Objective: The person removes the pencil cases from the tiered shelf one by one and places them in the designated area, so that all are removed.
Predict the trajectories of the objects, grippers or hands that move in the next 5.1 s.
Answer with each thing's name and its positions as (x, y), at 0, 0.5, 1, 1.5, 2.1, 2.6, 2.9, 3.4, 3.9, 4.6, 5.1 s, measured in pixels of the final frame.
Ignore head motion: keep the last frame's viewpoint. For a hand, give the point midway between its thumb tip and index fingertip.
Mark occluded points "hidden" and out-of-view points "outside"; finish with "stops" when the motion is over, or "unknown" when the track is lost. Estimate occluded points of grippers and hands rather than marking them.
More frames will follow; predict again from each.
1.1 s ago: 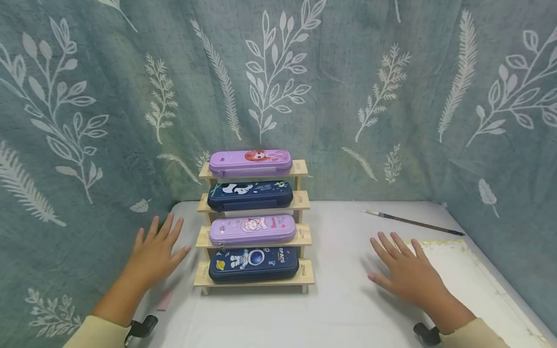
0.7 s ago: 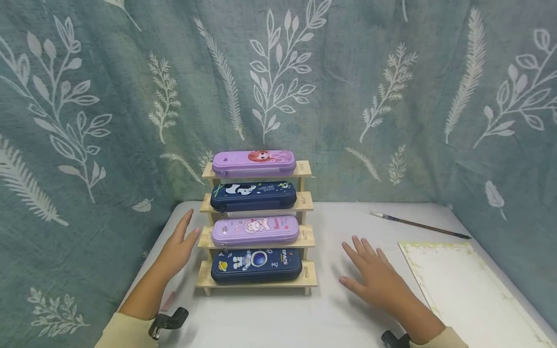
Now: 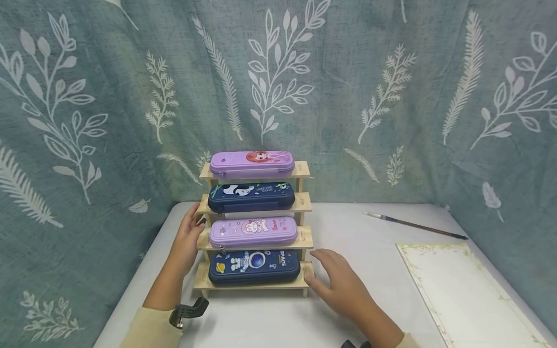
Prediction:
navy astronaut pencil case: (254, 266) (254, 266) (254, 266) (253, 266) (258, 269) (262, 278) (267, 282) (285, 285) (310, 287) (343, 278) (359, 270)
left hand: (209, 211) (216, 224) stops
right hand: (313, 261) (300, 263) (293, 262) (292, 263) (296, 267) (300, 268) (306, 270) (323, 272) (347, 274) (378, 270) (395, 264)

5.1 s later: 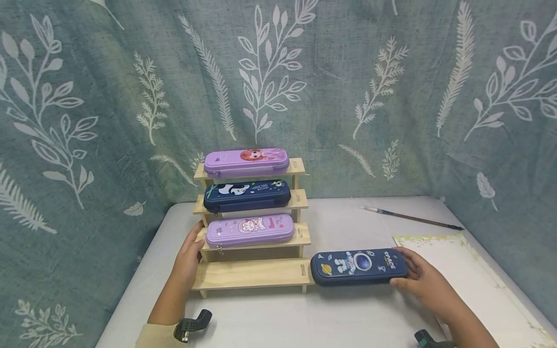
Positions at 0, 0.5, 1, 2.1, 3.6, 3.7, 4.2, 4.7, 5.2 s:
navy astronaut pencil case: (359, 266) (358, 247) (361, 230) (355, 230) stops
right hand: (393, 258) (389, 241) (389, 229) (384, 225) (312, 222) (306, 225) (288, 225) (286, 222) (283, 223)

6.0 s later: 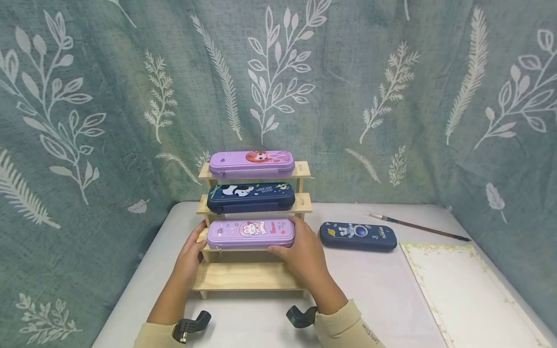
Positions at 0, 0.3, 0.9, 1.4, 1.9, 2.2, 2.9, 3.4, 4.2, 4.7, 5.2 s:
lilac bunny pencil case: (251, 233) (252, 233) (262, 240) (275, 242) (295, 245) (309, 245) (338, 238) (367, 239) (365, 261) stops
right hand: (286, 230) (287, 231) (298, 235) (311, 236) (330, 240) (343, 241) (368, 238) (398, 240) (392, 257) (396, 257) (397, 255)

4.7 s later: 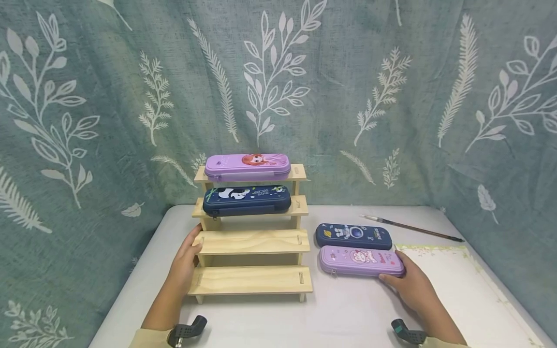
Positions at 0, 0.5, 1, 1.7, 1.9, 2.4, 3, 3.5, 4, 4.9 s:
right hand: (390, 257) (391, 256) (390, 257) (388, 255) (387, 254) (374, 249) (339, 246) (310, 232) (295, 212) (280, 192)

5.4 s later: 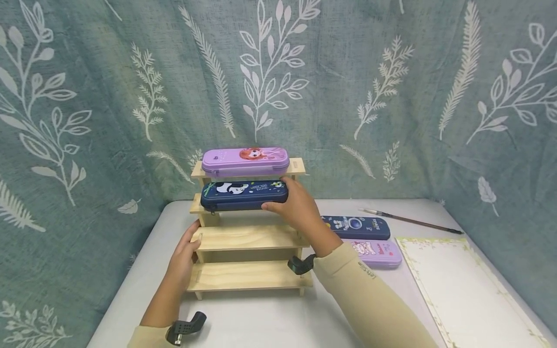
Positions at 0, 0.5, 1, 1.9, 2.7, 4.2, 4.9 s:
navy panda pencil case: (245, 194) (247, 197) (253, 206) (266, 217) (287, 227) (358, 237) (372, 263)
right hand: (279, 189) (281, 192) (288, 200) (301, 211) (321, 222) (389, 238) (401, 258)

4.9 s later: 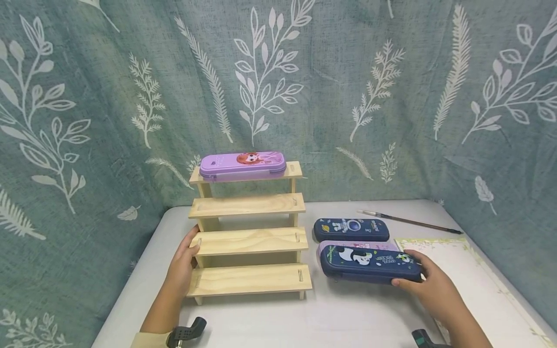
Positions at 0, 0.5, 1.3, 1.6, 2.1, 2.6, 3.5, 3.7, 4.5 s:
navy panda pencil case: (371, 264) (370, 279) (371, 279) (369, 278) (368, 275) (367, 274) (360, 275) stops
right hand: (400, 258) (398, 271) (398, 272) (397, 271) (396, 269) (396, 267) (362, 245) (348, 231) (289, 169)

